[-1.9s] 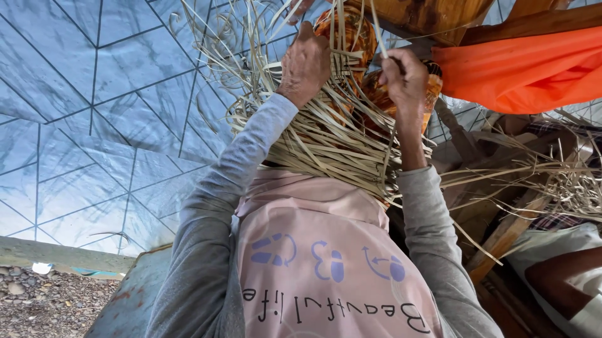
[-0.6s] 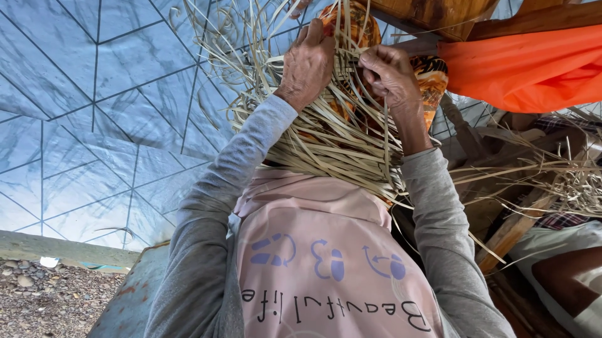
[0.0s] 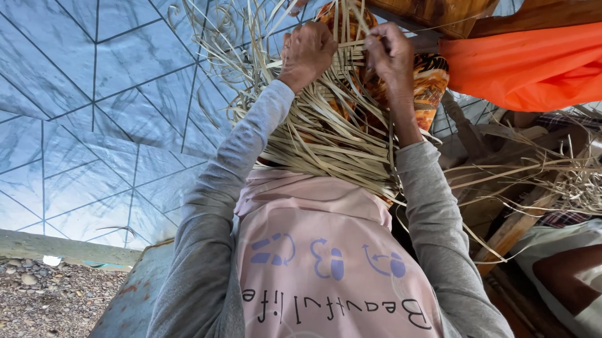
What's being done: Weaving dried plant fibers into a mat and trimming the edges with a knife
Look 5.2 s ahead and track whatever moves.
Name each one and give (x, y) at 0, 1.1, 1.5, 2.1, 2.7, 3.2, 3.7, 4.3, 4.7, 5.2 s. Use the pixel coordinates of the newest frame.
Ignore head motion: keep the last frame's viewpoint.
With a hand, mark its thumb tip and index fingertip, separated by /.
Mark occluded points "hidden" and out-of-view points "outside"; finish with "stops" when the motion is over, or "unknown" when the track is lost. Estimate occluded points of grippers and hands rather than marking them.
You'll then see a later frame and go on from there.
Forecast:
left hand: (326, 44)/(325, 51) (330, 43)/(326, 46) (332, 44)/(327, 47) (336, 49)/(333, 44) (334, 43)/(331, 45) (335, 41)/(331, 43) (332, 44)/(331, 46) (330, 39)/(330, 45) (322, 37)/(332, 30) (334, 47)/(335, 40)
right hand: (368, 38)/(371, 38) (360, 37)/(360, 32) (370, 36)/(367, 27) (366, 41)/(362, 38) (366, 42)/(364, 39) (369, 44)/(369, 45) (371, 45)/(372, 49) (353, 38)/(345, 28) (341, 28)/(346, 24) (345, 58)/(349, 57)

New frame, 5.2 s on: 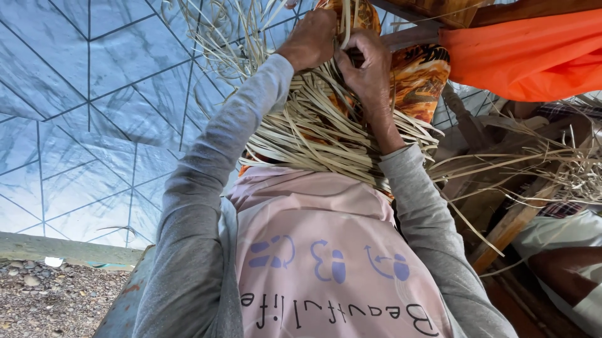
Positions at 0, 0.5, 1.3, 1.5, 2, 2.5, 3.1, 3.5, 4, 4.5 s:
partly woven mat of dried fiber strips: (322, 103) (323, 103) (319, 108) (318, 108) (315, 131) (342, 134) (353, 117) (335, 134) (338, 132) (334, 124)
left hand: (330, 43)/(330, 36) (327, 34)/(329, 40) (333, 36)/(331, 34) (332, 37)/(331, 36) (344, 62)/(347, 33) (367, 66)/(365, 48) (366, 69)/(371, 66) (359, 67)/(356, 56) (364, 62)/(364, 51) (365, 46)/(360, 54)
right hand: (341, 53)/(345, 52) (356, 51)/(357, 52) (341, 58)/(345, 58) (338, 55)/(341, 53) (338, 69)/(343, 59) (347, 86)/(351, 79) (397, 42)/(398, 53) (334, 87)/(329, 82) (349, 74)/(358, 83) (363, 67)/(365, 66)

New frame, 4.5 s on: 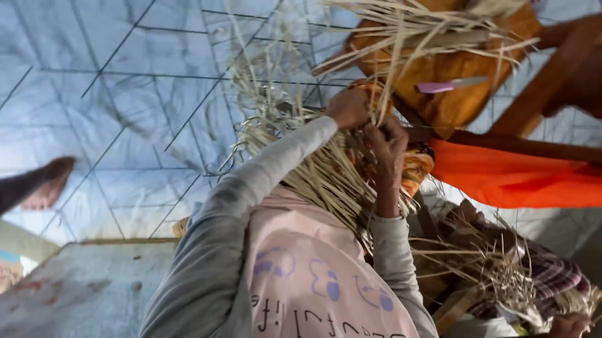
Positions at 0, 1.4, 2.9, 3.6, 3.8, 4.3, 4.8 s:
partly woven mat of dried fiber strips: (327, 164) (355, 181) (344, 141) (345, 137) stops
left hand: (368, 112)/(361, 116) (388, 144)/(388, 136) (371, 90)/(366, 93) (378, 90)/(376, 95) (380, 92)/(380, 91) (373, 97)/(379, 88) (375, 90)/(378, 94)
right hand: (370, 128)/(371, 127) (395, 138)/(393, 140) (385, 106)/(389, 116) (392, 96)/(392, 94) (392, 91)/(392, 90) (392, 86)/(396, 83) (388, 103)/(393, 94)

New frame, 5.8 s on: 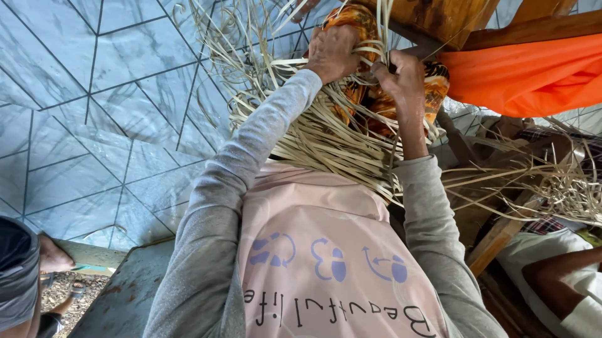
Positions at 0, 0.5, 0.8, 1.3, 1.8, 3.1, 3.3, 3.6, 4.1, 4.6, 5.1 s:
partly woven mat of dried fiber strips: (327, 113) (327, 117) (328, 117) (330, 117) (329, 117) (322, 110) (318, 109) (314, 113) (318, 116) (315, 108) (320, 114)
long single dried fiber strip: hidden hidden hidden hidden hidden hidden hidden hidden hidden (247, 79) (258, 98)
left hand: (351, 55)/(353, 52) (360, 60)/(355, 58) (358, 64)/(355, 59) (356, 61)/(355, 59) (364, 65)/(362, 54) (364, 40)/(367, 37) (365, 17)/(361, 18) unknown
right hand: (377, 65)/(388, 68) (380, 53)/(377, 45) (380, 56)/(376, 37) (506, 138)/(505, 135) unknown

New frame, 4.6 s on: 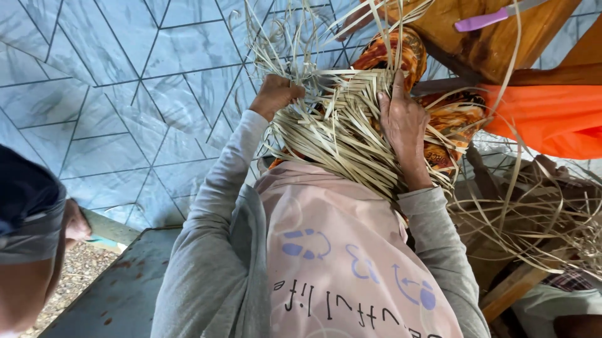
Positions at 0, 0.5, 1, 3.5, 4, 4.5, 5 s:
long single dried fiber strip: (293, 80) (309, 93) (350, 92) (312, 152) (477, 166) (420, 143) (427, 139)
left hand: (306, 89)/(296, 98) (322, 82)/(320, 86) (366, 84)/(369, 77) unknown
right hand: (383, 94)/(401, 71) (385, 101)/(390, 80) (384, 116)/(385, 101) outside (473, 210)/(481, 197) (424, 167)/(422, 168) (496, 153)/(491, 156)

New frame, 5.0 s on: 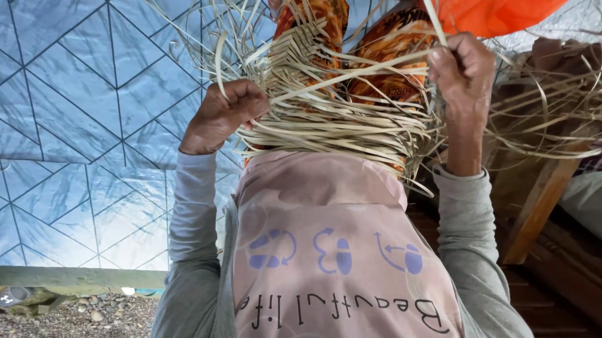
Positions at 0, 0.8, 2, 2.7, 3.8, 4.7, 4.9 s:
long single dried fiber strip: (353, 73) (307, 34) (315, 10) (313, 17) (307, 15) (306, 21) (304, 22)
left hand: (266, 109)/(266, 104) (207, 67)/(203, 66) (289, 25)/(284, 31) stops
right hand: (432, 51)/(431, 57) (399, 9)/(399, 12) (337, 6)/(335, 5) (335, 4)/(336, 3) (325, 8)/outside (319, 17)/(317, 13) (318, 18)/(315, 12)

